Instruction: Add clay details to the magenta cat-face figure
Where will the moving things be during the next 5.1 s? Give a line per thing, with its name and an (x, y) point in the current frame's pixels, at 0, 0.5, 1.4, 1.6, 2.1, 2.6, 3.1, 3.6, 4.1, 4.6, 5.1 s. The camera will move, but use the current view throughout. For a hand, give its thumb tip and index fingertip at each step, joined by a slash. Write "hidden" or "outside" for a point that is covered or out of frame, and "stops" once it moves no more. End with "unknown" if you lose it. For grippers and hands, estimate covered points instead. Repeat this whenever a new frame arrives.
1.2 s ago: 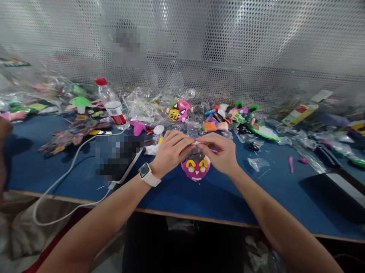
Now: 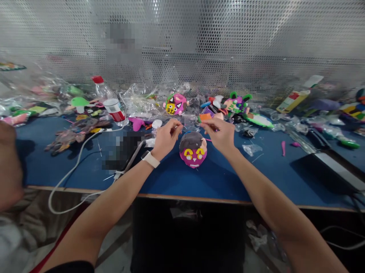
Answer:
small white clay piece: (200, 125) (204, 127) (195, 132) (193, 132) (194, 135) (193, 135) (196, 133) (200, 132) (198, 130) (198, 130) (199, 133)
left hand: (182, 126)/(182, 128) (184, 130)/(181, 132) (182, 134)/(188, 136) (182, 136)/(188, 137) (192, 137)/(196, 132) (191, 137)/(192, 135) (181, 127)/(184, 127) (184, 126)/(176, 137) (176, 127)/(178, 134) (176, 121)/(181, 124) (175, 122)/(173, 137)
right hand: (201, 124)/(200, 124) (201, 126)/(202, 126) (197, 130)/(196, 131) (196, 132)/(191, 131) (194, 136)/(190, 124) (194, 137)/(190, 125) (213, 118)/(208, 117) (199, 129)/(202, 131) stops

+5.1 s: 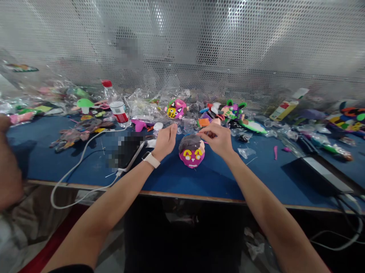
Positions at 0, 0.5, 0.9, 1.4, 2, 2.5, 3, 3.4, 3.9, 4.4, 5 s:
small white clay piece: (198, 134) (197, 131) (198, 128) (197, 130) (197, 129) (195, 162) (194, 166) (192, 162) stops
left hand: (176, 124)/(174, 138) (175, 128)/(178, 131) (179, 129)/(183, 128) (178, 131)/(183, 129) stops
right hand: (198, 131)/(198, 134) (197, 131)/(196, 131) (200, 130)/(196, 130) (198, 131)/(195, 131) (199, 131)/(195, 129) (197, 161)/(197, 160) (195, 165)/(196, 167) (193, 163)/(194, 166) (193, 162)/(195, 166) (196, 164)/(197, 164) (195, 162)/(198, 163)

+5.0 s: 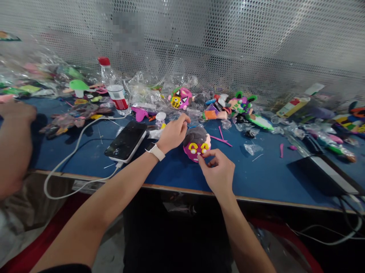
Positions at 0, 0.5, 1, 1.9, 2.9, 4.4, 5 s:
small white clay piece: (199, 155) (199, 157) (201, 156) (198, 156) (199, 157) (196, 166) (190, 163)
left hand: (184, 124)/(189, 123) (185, 124)/(189, 123) (184, 124)/(190, 124) (189, 169)/(198, 157) (191, 170)/(199, 158) (199, 168)/(198, 173) (189, 160)/(190, 162)
right hand: (201, 156)/(204, 158) (200, 157)/(202, 160) (202, 155)/(203, 158) (205, 162)/(208, 163) (206, 161)/(207, 161) (199, 171)/(194, 167) (223, 159)/(219, 160)

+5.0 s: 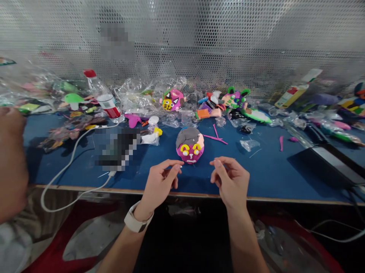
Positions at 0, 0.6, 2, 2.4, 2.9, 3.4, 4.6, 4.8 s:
small white clay piece: (181, 167) (188, 175) hidden hidden (197, 175) (190, 176) (199, 166) (197, 171)
left hand: (179, 164)/(182, 166) (189, 174)/(188, 175) (194, 176)/(193, 174) (194, 181)/(193, 181) (185, 171)/(184, 176) (188, 173)/(188, 181) (175, 168)/(176, 180) (173, 165)/(169, 182)
right hand: (214, 160)/(211, 161) (197, 168)/(197, 169) (191, 177)/(185, 168) (191, 179)/(187, 170) (201, 173)/(202, 174) (193, 175)/(192, 175) (202, 169)/(198, 166) (199, 170)/(195, 172)

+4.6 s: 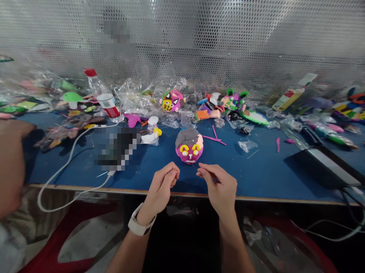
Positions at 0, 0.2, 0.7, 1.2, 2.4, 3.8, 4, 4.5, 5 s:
small white clay piece: (199, 166) (196, 171) (193, 169) (193, 167) (193, 171) (193, 167) (193, 167) (193, 171) (195, 168)
left hand: (175, 167)/(176, 180) (173, 164)/(169, 182) (173, 166)/(170, 182) (171, 177)/(174, 181) (168, 174)/(178, 162) (194, 169)/(196, 168) (195, 170)/(192, 171) (194, 173)/(196, 170) (193, 172)/(199, 167)
right hand: (202, 169)/(198, 166) (198, 170)/(195, 172) (195, 172)/(192, 170) (198, 170)/(191, 167) (194, 171)/(193, 171) (192, 168)/(192, 175) (194, 167)/(193, 173) (192, 171)/(192, 174) (196, 168)/(195, 170)

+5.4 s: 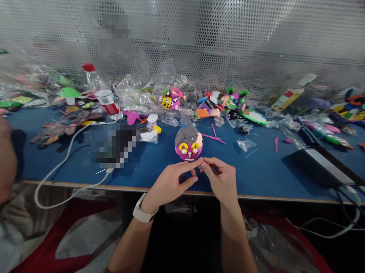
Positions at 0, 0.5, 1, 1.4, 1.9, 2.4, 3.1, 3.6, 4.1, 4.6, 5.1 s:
small white clay piece: (202, 161) (202, 162) (199, 166) (198, 163) (198, 161) (195, 158) (196, 157) (197, 156) (200, 155) (204, 136) (197, 130)
left hand: (198, 177)/(205, 159) (192, 172)/(195, 176) (192, 173)/(196, 176) (192, 173)/(195, 176) (192, 173)/(196, 177) (191, 174)/(195, 177) (192, 175)/(196, 177) (192, 175)/(196, 177) (191, 174)/(195, 176) (185, 167)/(189, 170) (186, 129)/(187, 130)
right hand: (201, 162)/(198, 161) (203, 161)/(199, 161) (199, 163)/(198, 165) (198, 163)/(197, 164) (199, 163)/(197, 162) (195, 157)/(196, 161) (197, 157)/(197, 159) (198, 155)/(198, 158) (200, 155)/(200, 156) (205, 138)/(203, 137) (200, 132)/(196, 132)

